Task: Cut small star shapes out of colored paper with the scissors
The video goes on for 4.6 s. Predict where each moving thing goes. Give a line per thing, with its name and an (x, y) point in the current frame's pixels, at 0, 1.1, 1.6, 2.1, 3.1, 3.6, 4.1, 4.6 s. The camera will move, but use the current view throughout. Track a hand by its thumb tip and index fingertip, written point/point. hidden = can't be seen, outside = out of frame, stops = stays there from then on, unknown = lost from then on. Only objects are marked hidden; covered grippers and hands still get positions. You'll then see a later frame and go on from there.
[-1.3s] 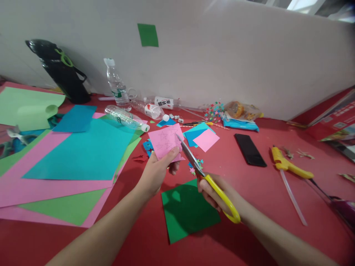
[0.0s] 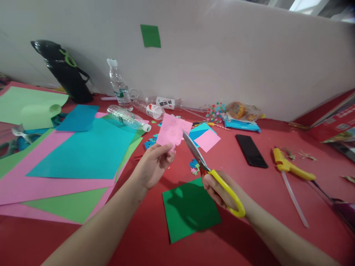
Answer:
yellow-handled scissors: (211, 173) (207, 179) (208, 179) stops
left hand: (174, 144)/(169, 152) (167, 142)/(164, 135) (167, 144)/(165, 136) (168, 143)/(166, 137) (168, 143)/(166, 136) (166, 142)/(164, 135) (167, 141)/(164, 135) (168, 140)/(167, 143)
right hand: (201, 174)/(207, 187) (197, 186)/(206, 195) (198, 184)/(208, 195) (200, 183)/(207, 195) (199, 185)/(209, 196) (198, 185)/(211, 196) (198, 184)/(208, 195) (202, 184)/(207, 194)

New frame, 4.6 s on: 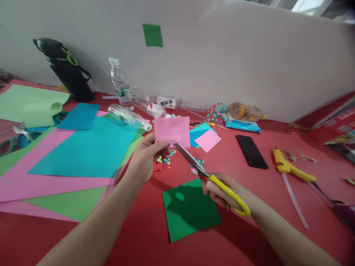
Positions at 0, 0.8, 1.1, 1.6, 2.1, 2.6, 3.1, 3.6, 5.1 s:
pink paper with drawn stars: (172, 132) (171, 130) (171, 130) (173, 131) (177, 132) (181, 134) (181, 138) (181, 139) (181, 134)
left hand: (169, 140)/(168, 143) (174, 142)/(173, 145) (175, 143)/(173, 146) (174, 142)/(174, 145) (171, 141)/(169, 148) (170, 142)/(169, 148) (170, 143)/(168, 151) (171, 143)/(169, 149) (170, 140)/(168, 144)

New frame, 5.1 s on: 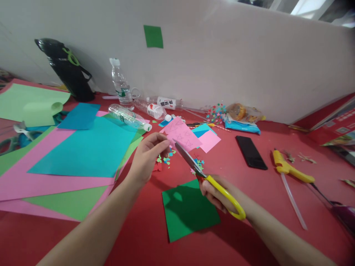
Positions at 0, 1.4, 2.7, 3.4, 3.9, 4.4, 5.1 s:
pink paper with drawn stars: (181, 134) (180, 135) (182, 138) (178, 141) (178, 146) (176, 147) (179, 150)

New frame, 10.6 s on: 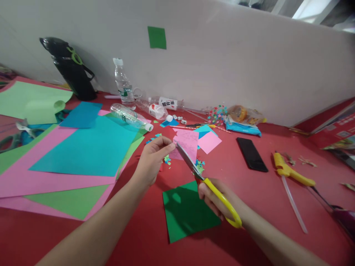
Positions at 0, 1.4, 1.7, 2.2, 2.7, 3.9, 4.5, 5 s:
yellow-handled scissors: (205, 181) (218, 165) (234, 154) (232, 153) (232, 152) (215, 167) (210, 165) (213, 158)
pink paper with drawn stars: (185, 146) (196, 163) (212, 148) (213, 146) (215, 142) (198, 162) (192, 163) (195, 162)
small pink paper star: hidden (188, 156) (188, 160) (191, 165) (190, 166) hidden hidden hidden
left hand: (176, 144)/(173, 147) (190, 157)/(186, 160) (190, 160)/(188, 165) (190, 166)/(191, 167) (184, 167)/(186, 166) (191, 164)/(188, 160) (194, 159)/(189, 160) (196, 154)/(195, 150)
right hand: (194, 182)/(201, 197) (203, 169)/(213, 181) (217, 158)/(225, 169) (218, 156)/(223, 165) (218, 154)/(223, 165) (204, 169)/(211, 174) (198, 168)/(206, 176) unknown

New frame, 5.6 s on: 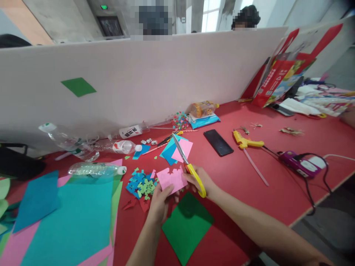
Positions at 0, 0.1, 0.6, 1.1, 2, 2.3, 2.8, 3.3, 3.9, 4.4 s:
yellow-handled scissors: (189, 166) (190, 164) (186, 171) (188, 172) (187, 186) (188, 187) (185, 187) (184, 188) stops
pink paper with drawn stars: (172, 180) (171, 178) (166, 183) (152, 178) (143, 183) (142, 182) (142, 184) (140, 184) stops
left hand: (176, 184)/(176, 185) (175, 185)/(176, 183) (177, 182)/(179, 190) (166, 174)/(166, 178) (156, 177)/(158, 181) (155, 178)/(158, 184) (154, 178)/(158, 184) (153, 179)/(156, 184) stops
right hand: (181, 174)/(186, 176) (180, 172)/(185, 174) (175, 179)/(182, 181) (184, 186)/(191, 184) (183, 199)/(197, 195) (185, 202)/(198, 195) (180, 200)/(194, 196) (177, 198)/(190, 197) stops

